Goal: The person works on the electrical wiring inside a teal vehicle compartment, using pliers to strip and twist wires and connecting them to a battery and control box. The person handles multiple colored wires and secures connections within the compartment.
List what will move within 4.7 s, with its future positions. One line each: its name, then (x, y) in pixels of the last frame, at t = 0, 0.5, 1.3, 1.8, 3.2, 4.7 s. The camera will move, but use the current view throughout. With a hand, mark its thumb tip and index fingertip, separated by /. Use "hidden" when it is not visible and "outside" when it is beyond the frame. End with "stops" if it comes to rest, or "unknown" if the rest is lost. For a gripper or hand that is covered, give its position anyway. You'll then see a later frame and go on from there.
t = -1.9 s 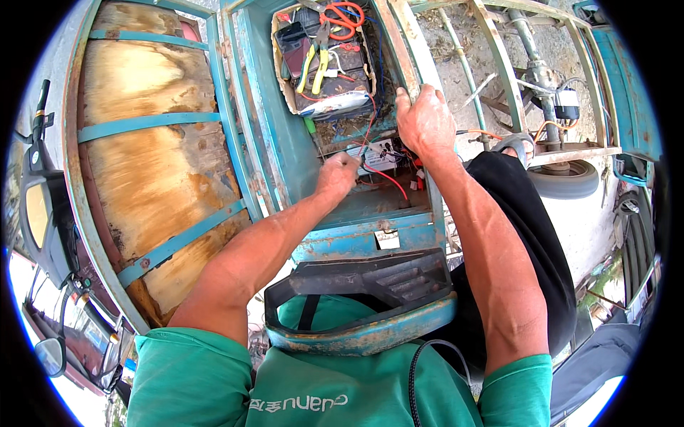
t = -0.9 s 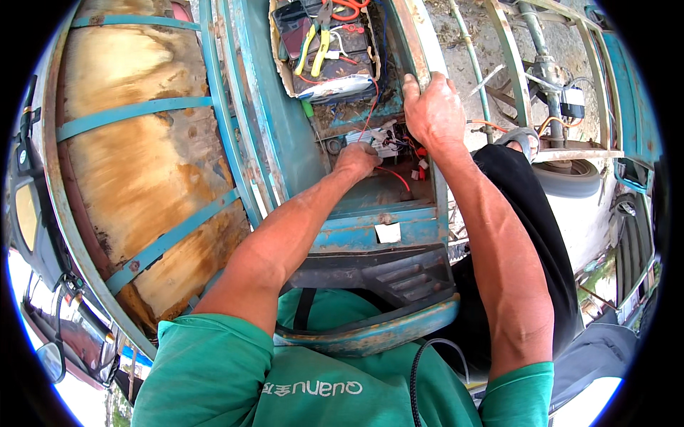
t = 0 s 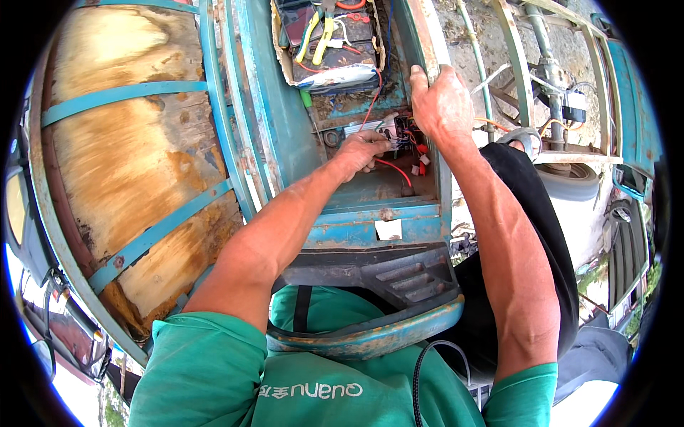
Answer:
left hand: (389, 146)/(385, 145) (391, 140)/(386, 136) (383, 132)/(389, 129) (382, 142)/(383, 140) (375, 141)/(377, 134) (376, 142)/(379, 135)
right hand: (416, 70)/(442, 78) (414, 71)/(440, 78) (371, 131)/(367, 113) (379, 142)/(383, 127) (374, 131)/(379, 122) (373, 124)/(378, 118)

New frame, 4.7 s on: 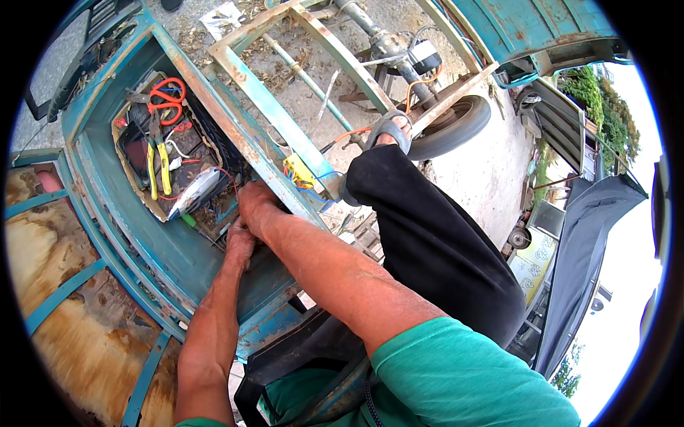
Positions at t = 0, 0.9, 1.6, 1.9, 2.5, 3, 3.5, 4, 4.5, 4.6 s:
bundle of colored wires with white connectors: hidden (275, 208) (272, 209) (272, 208) (270, 206) (265, 199) (262, 204) (267, 206) (277, 202) (277, 203)
left hand: (262, 224)/(261, 215) (265, 219)/(265, 214) (260, 215)/(266, 210) (261, 214)/(265, 209) (266, 222)/(267, 210) (260, 215)/(264, 210) (259, 212)/(263, 206) (258, 207)/(261, 206) stops
right hand: (255, 206)/(257, 197) (268, 274)/(275, 254) (269, 272)/(277, 253) (269, 272)/(274, 252) (279, 237)/(282, 229) (276, 225)/(279, 213) (264, 202)/(266, 200) (272, 197)/(270, 196) (270, 298)/(275, 283) (270, 298)/(275, 283)

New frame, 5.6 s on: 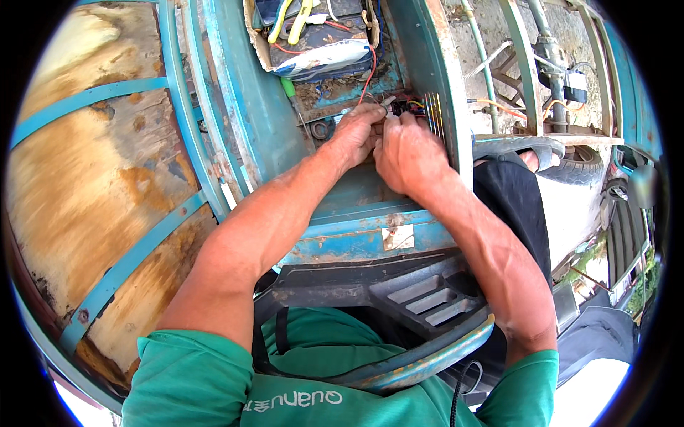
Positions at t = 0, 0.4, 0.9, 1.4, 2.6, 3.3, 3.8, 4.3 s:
bundle of colored wires with white connectors: (395, 110) (388, 104) (392, 104) (392, 104) (384, 101) (389, 101) stops
right hand: (382, 144)/(395, 131) (390, 113)/(398, 111) (396, 107)/(405, 112) (396, 106)/(399, 107) (386, 104)/(395, 109) (386, 104)/(398, 109) (390, 109)/(398, 116) (388, 106)/(394, 113)

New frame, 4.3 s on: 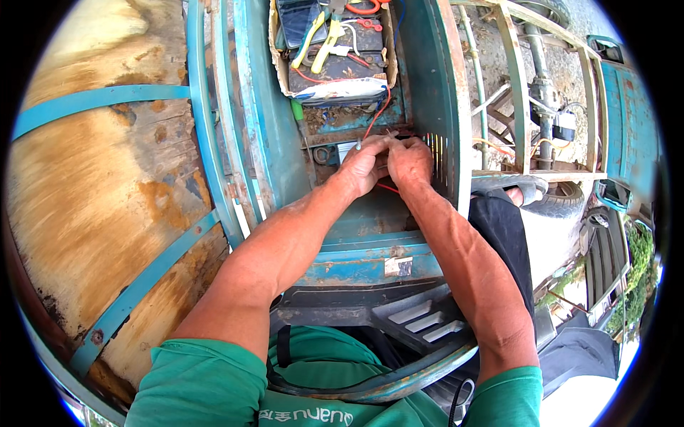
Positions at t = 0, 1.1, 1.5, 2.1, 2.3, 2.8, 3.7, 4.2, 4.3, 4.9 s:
bundle of colored wires with white connectors: (394, 137) (390, 139) (396, 138) (406, 156) (410, 156) (412, 163) (411, 157) (407, 139) stops
left hand: (387, 138)/(392, 137) (388, 143)/(395, 140) (388, 140)/(391, 143) (387, 141)/(388, 143) (392, 141)/(395, 144) (406, 145)/(403, 145) (408, 150)/(402, 137) (403, 120)/(395, 101) (402, 120)/(393, 103) (399, 121)/(395, 113)
right hand: (392, 140)/(396, 147) (397, 143)/(395, 136) (403, 138)/(407, 129) (506, 332)/(493, 309) (514, 332)/(501, 311) (531, 338)/(520, 312) (549, 354)/(543, 331) (545, 346)/(540, 320) (543, 346)/(538, 320) (537, 343)/(532, 318)

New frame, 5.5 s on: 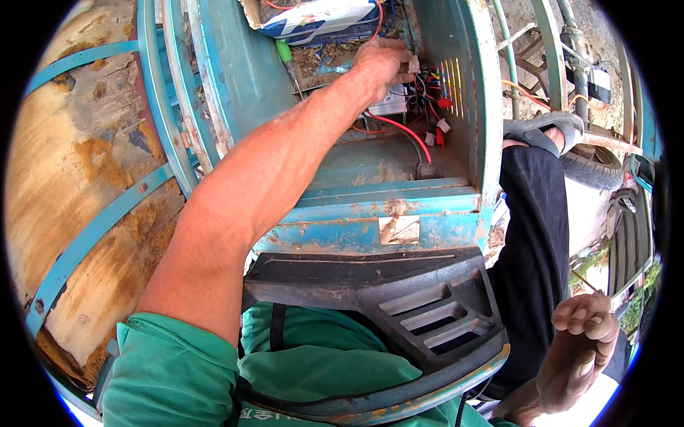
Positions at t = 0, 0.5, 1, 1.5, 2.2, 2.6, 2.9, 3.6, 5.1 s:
bundle of colored wires with white connectors: (419, 77) (422, 80) (425, 84) (424, 85) (427, 84) (430, 83) (431, 86) (428, 87) (431, 94)
left hand: (409, 53)/(406, 47) (414, 57)/(417, 51) (418, 61)/(422, 53) (416, 64)/(419, 51) (422, 59)/(419, 53) (426, 58)/(426, 51) (429, 60)/(432, 56) (428, 59)/(431, 58) (442, 77)/(445, 72)

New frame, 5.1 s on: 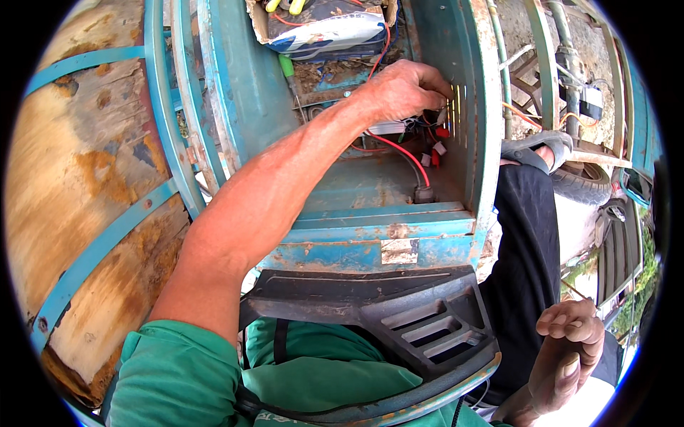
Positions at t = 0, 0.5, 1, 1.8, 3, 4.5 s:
bundle of colored wires with white connectors: (430, 117) (428, 117) (430, 120) (428, 120) (426, 109) (414, 100)
left hand: (441, 101)/(444, 96) (442, 99)/(445, 93) (445, 95)/(447, 94) (446, 92)/(445, 92) (440, 80)/(441, 78) (413, 60)/(421, 64)
right hand: (570, 363)/(562, 331) (568, 366)/(563, 328) (568, 361)/(561, 325) (565, 362)/(558, 326) (569, 357)/(563, 322) (541, 370)/(543, 330)

